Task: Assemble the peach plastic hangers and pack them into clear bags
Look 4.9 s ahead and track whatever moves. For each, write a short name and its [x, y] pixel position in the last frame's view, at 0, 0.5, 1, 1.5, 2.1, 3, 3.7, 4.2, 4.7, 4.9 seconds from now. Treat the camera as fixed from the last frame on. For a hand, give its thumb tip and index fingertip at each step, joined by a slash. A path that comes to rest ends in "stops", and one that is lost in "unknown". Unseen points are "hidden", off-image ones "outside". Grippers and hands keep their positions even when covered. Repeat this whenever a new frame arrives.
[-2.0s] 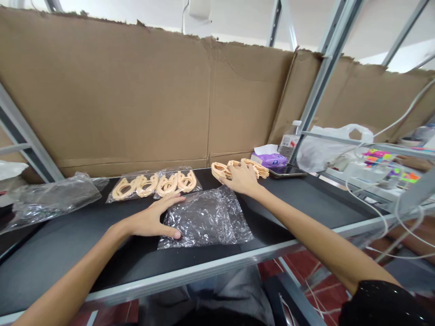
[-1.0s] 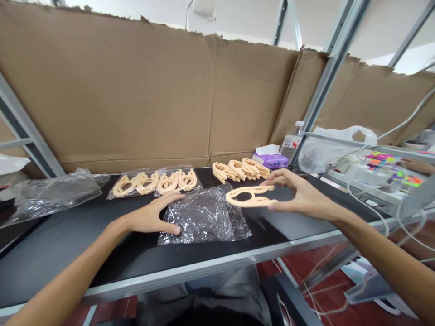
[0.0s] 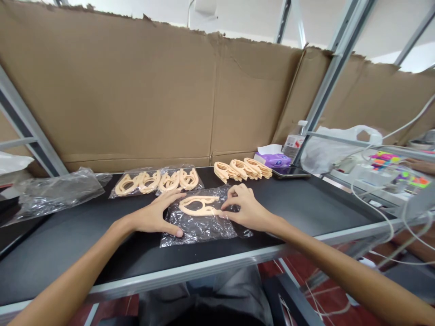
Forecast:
clear plastic bag: [204, 218] [201, 219] [196, 222] [195, 223] [203, 218] hidden [203, 219] [201, 219] stops
peach folding hanger: [199, 206] [191, 207] [189, 201] [187, 204] stops
peach folding hanger: [224, 171] [224, 171] [224, 171] [224, 171] [224, 171] [224, 170] [243, 191] [215, 216] [198, 228] [196, 227]
left hand: [182, 235]/[186, 194] [183, 239]/[188, 198] [180, 245]/[190, 199] stops
right hand: [219, 215]/[222, 213] [210, 212]/[210, 209] [206, 206]/[206, 205] [205, 207]/[202, 206] [226, 180]/[233, 176] [220, 177]/[229, 169] [261, 194]/[260, 179] [238, 221]/[232, 200] [225, 215]/[221, 215] [215, 216]/[213, 215]

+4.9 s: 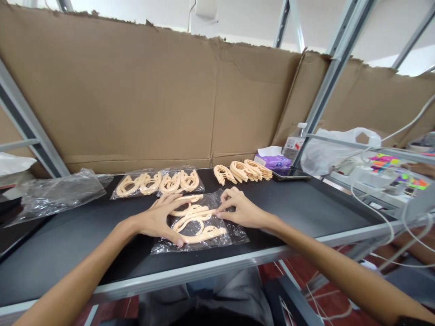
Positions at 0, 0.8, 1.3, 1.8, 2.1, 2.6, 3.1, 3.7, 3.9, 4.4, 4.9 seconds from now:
peach folding hanger: [198, 228] [196, 229] [190, 231] [183, 234] stops
peach folding hanger: [224, 174] [224, 174] [224, 174] [224, 174] [222, 173] [224, 173] [244, 202] [201, 205] [194, 206] [193, 209] [189, 213]
right hand: [217, 217]/[214, 216] [217, 213]/[212, 203] [206, 218]/[207, 215] [229, 173]/[231, 178] [214, 179]/[228, 176] [225, 173]/[234, 171] [263, 209]/[272, 197] [218, 215]/[217, 196] [212, 214]/[214, 202] [218, 218]/[216, 212] [212, 233]/[211, 218]

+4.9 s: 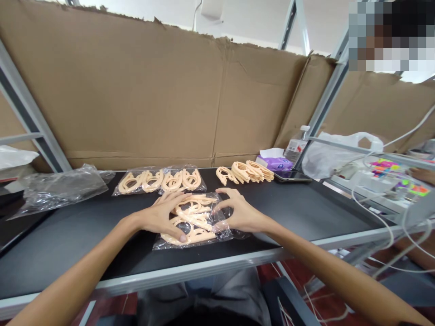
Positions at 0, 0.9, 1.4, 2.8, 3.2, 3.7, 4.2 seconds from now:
peach folding hanger: [188, 233] [188, 233] [188, 233] [188, 233] [188, 233] [182, 234] [179, 235]
peach folding hanger: [226, 175] [226, 175] [225, 174] [214, 222] [205, 227] [189, 230] [184, 231]
left hand: [183, 240]/[191, 195] [187, 240]/[195, 196] [187, 241]/[194, 199] [186, 238]/[194, 197] [190, 228]/[194, 198] unknown
right hand: [214, 232]/[213, 217] [210, 207]/[208, 206] [220, 181]/[230, 177] [240, 230]/[246, 211] [224, 219]/[218, 211] [208, 218]/[206, 223] [228, 185]/[225, 184]

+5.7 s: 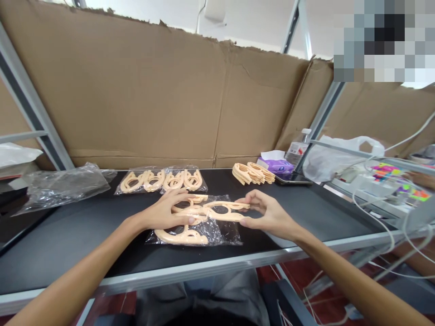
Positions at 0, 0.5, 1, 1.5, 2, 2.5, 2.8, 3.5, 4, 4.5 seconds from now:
clear plastic bag: [194, 222] [194, 223] [193, 223] [194, 232] [199, 238] [194, 233] [192, 232] [220, 204] [224, 197] [223, 192]
peach folding hanger: [180, 234] [180, 234] [180, 234] [173, 242] [175, 236] [171, 231] [170, 232] [194, 212] [211, 196] [216, 192]
peach folding hanger: [185, 230] [185, 230] [185, 230] [179, 237] hidden hidden hidden hidden hidden hidden
peach folding hanger: [226, 211] [199, 211] [193, 211] [194, 215] [202, 217] [203, 222] [201, 222] [234, 206] [236, 198] hidden
left hand: [193, 221]/[196, 199] [193, 223]/[195, 198] [194, 223]/[197, 197] [192, 233]/[204, 205] [233, 323]/[235, 273] [182, 253]/[178, 253] [191, 290]/[197, 259] [201, 184]/[197, 189] [202, 181]/[200, 175] [190, 193]/[192, 184]
right hand: [239, 222]/[247, 205] [216, 227]/[216, 207] [210, 226]/[211, 206] [244, 215]/[229, 203] [247, 228]/[242, 226] [222, 219]/[221, 221] [220, 222]/[220, 223] [265, 212]/[238, 196] [236, 187]/[243, 192] [231, 203]/[226, 196]

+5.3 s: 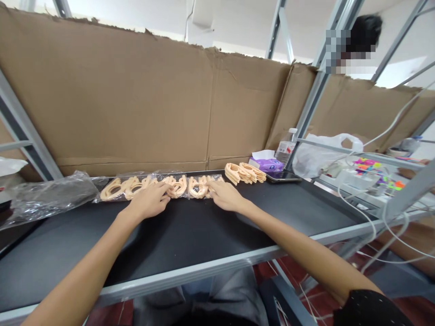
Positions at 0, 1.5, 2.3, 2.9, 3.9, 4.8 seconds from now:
clear plastic bag: [206, 187] [204, 178] stops
peach folding hanger: [198, 187] [196, 178] hidden hidden hidden hidden
clear plastic bag: [53, 197] [51, 196] [112, 213] [163, 226] [175, 227] [173, 238]
left hand: [168, 196]/[173, 191] [90, 202]/[87, 196] unknown
right hand: [213, 191]/[206, 186] [215, 178]/[214, 173] [182, 208]/[170, 199] [200, 217]/[190, 221] [199, 240]/[177, 218] [168, 258]/[153, 231]

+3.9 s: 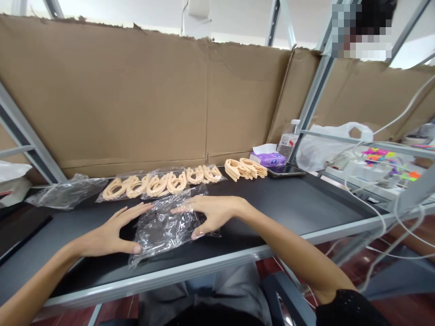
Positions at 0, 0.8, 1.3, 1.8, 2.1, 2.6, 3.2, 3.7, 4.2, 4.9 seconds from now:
clear plastic bag: [170, 226] [170, 237] [173, 232] [174, 232] [172, 234] [175, 228] stops
peach folding hanger: hidden [233, 168] [233, 168] [233, 168] [233, 168] [233, 168] [233, 167] [234, 167] [236, 189] [175, 222]
left hand: [141, 246]/[153, 205] [138, 253]/[153, 206] [134, 258]/[153, 206] [134, 257]/[151, 207] [133, 256]/[152, 207] [139, 250]/[154, 208] [140, 248]/[153, 208] stops
right hand: [194, 238]/[172, 217] [163, 257]/[149, 230] [164, 251]/[151, 220] [167, 238]/[160, 227] [164, 245]/[159, 234] unknown

